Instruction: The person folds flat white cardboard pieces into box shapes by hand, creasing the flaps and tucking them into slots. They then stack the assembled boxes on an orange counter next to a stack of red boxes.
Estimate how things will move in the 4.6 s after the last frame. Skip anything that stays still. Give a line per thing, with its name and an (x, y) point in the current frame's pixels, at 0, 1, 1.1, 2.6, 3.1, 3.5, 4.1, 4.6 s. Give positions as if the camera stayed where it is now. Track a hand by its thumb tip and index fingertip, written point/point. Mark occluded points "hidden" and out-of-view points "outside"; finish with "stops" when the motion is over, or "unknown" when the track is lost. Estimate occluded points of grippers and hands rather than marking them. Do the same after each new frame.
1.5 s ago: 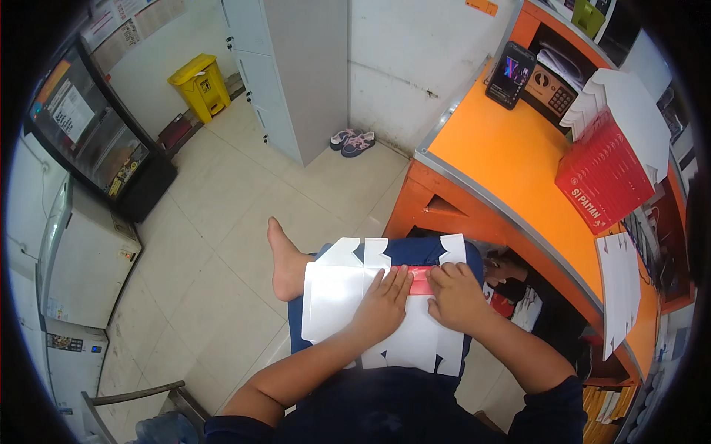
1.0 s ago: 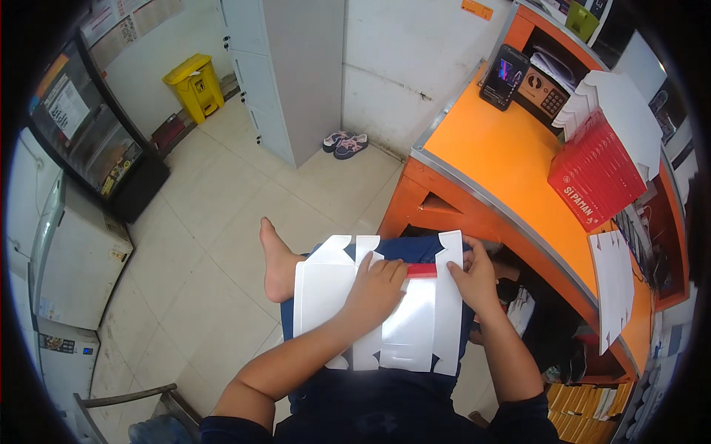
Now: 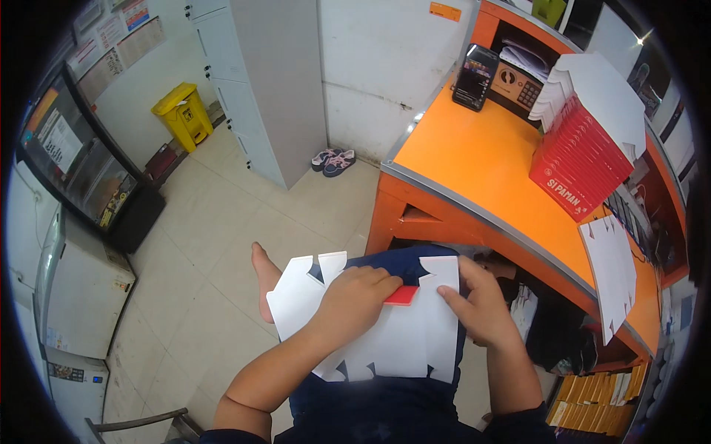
bunch of white and red cardboard box blanks: (367, 322) (365, 287) (365, 278) (300, 292) (311, 295) (322, 305) (322, 301) (318, 286)
left hand: (386, 292)/(395, 284) (402, 265)/(413, 248) (406, 259)/(420, 237) (260, 316)/(250, 302) (269, 324)/(263, 308) (274, 337)/(272, 325) (285, 345)/(286, 329) (277, 321)/(279, 314)
right hand: (442, 291)/(440, 274) (458, 273)/(454, 261) (459, 269)/(456, 259) (367, 338)/(370, 314) (368, 307)/(362, 301) (383, 313)/(376, 309) (385, 320)/(376, 306) (366, 326)/(359, 308)

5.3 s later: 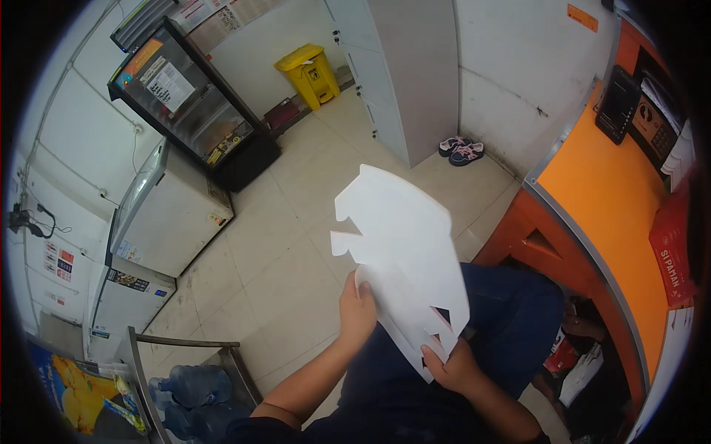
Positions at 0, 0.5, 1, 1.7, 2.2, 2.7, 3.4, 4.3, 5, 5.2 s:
bunch of white and red cardboard box blanks: (405, 270) (417, 262) (434, 258) (423, 263) (422, 268) (411, 280) (408, 297) (410, 281) (425, 277) (410, 268)
left hand: (366, 283)/(366, 268) (375, 275)/(372, 255) (373, 276)/(385, 270) (361, 270)/(367, 273) (373, 260)/(375, 263) (372, 300)/(378, 297) (352, 275)/(350, 278) (350, 279)/(350, 268) (357, 283)/(358, 273) (355, 278)/(363, 270)
right hand: (426, 350)/(425, 326) (426, 343)/(428, 316) (450, 329)/(451, 317) (429, 344)/(430, 328) (422, 332)/(424, 315) (453, 314)/(446, 302) (452, 327)/(457, 317) (471, 288)/(473, 272) (494, 290)/(495, 275) (480, 293)/(482, 277)

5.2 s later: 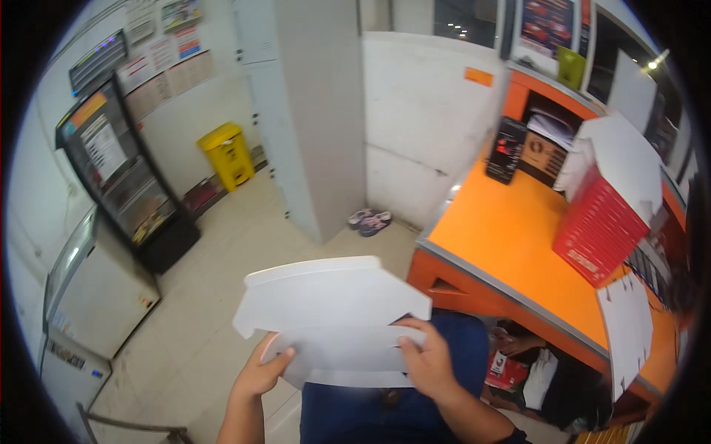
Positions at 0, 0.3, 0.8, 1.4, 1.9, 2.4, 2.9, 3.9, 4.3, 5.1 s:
bunch of white and red cardboard box blanks: (336, 330) (323, 334) (276, 367) (266, 364) (264, 364) (327, 328) (332, 356) stops
left hand: (290, 345)/(295, 338) (270, 326)/(276, 318) (256, 344)/(261, 324) (234, 337)/(251, 319) (232, 330)/(251, 316) (278, 350)/(285, 339) (321, 383)/(329, 377) (330, 386)/(332, 378) (325, 385)/(323, 376) (329, 383)/(332, 376)
right hand: (402, 339)/(401, 326) (384, 362)/(377, 348) (340, 401)/(330, 386) (321, 419)/(308, 410) (319, 420)/(304, 408) (349, 287)/(336, 275) (319, 310)/(319, 308) (336, 316)/(331, 306) (339, 314)/(323, 306) (338, 315)/(331, 307)

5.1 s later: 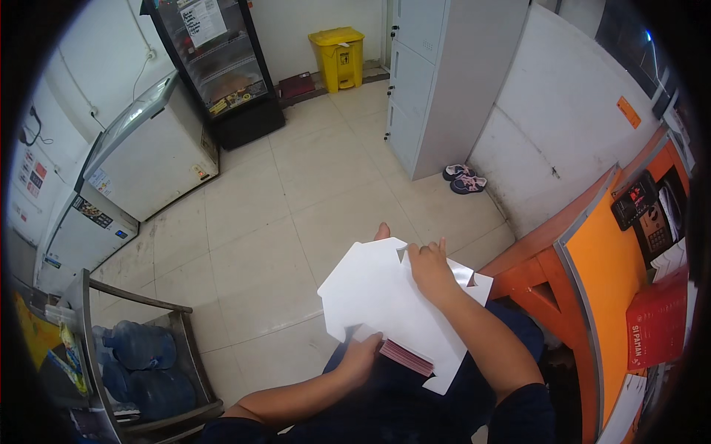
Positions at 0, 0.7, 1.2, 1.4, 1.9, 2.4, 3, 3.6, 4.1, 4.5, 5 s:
bunch of white and red cardboard box blanks: (398, 309) (400, 315) (400, 316) (401, 317) (398, 319) (402, 317) (396, 315) (376, 312) (375, 318) stops
left hand: (381, 333)/(385, 325) (389, 279)/(392, 263) (392, 281)/(393, 275) (393, 284)/(396, 278) (379, 301)/(395, 287) (390, 324)/(395, 287) (375, 279)/(379, 273) (420, 275)/(432, 250) (418, 281)/(423, 272) (420, 283)/(425, 274) (421, 285)/(426, 277)
right hand: (419, 264)/(415, 253) (396, 277)/(390, 264) (417, 279)/(412, 271) (418, 280)/(412, 273) (415, 285)/(409, 276) (414, 284)/(409, 277) (454, 272)/(450, 246) (437, 280)/(438, 263) (441, 276)/(438, 271) (436, 293)/(439, 291) (433, 312)/(436, 308)

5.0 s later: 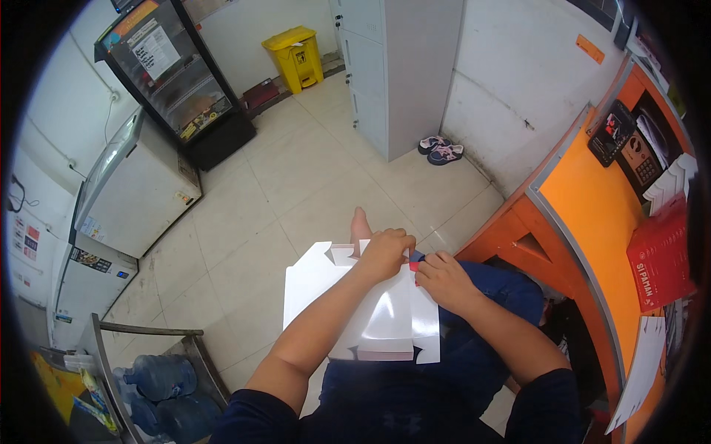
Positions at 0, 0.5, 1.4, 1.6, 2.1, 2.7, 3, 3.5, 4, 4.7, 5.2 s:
bunch of white and red cardboard box blanks: (364, 304) (368, 292) (362, 270) (360, 274) (359, 276) (359, 271) (355, 262) (360, 252) stops
left hand: (407, 260)/(410, 251) (400, 244)/(401, 236) (385, 224)/(379, 216) (386, 226)/(380, 219) (388, 228)/(383, 222) (399, 245)/(386, 213) (412, 305)/(413, 273) (392, 298)/(402, 285) (391, 294)/(400, 288) (391, 292)/(400, 288) (390, 293)/(405, 279)
right hand: (422, 285)/(425, 280) (432, 304)/(431, 275) (435, 296)/(432, 285) (434, 296)/(432, 285) (432, 287)/(429, 286) (429, 289)/(429, 283) (424, 279)/(423, 277) (423, 292)/(423, 288) (417, 278)/(420, 270) (418, 274)/(431, 257) (417, 273)/(433, 258)

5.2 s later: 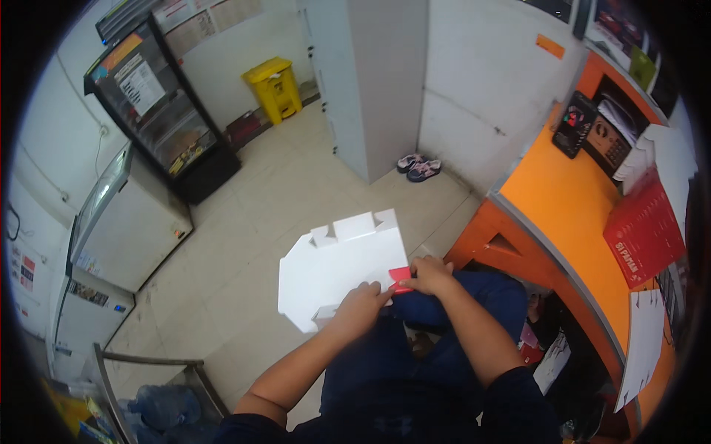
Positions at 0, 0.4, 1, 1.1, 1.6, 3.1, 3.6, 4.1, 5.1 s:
bunch of white and red cardboard box blanks: (342, 270) (339, 269) (341, 273) (348, 278) (413, 256) (649, 347) stops
left hand: (374, 306)/(387, 292) (375, 306)/(384, 290) (356, 325)/(370, 310) (356, 331)/(372, 320) (381, 337)/(399, 337) (542, 221)/(542, 201) stops
right hand: (398, 286)/(412, 270) (389, 281)/(402, 270) (375, 274)/(372, 258) (378, 279)/(372, 263) (474, 304)/(464, 282) (633, 367)/(629, 364) (640, 349)/(631, 356) (638, 365)/(639, 359) (629, 363)/(638, 358)

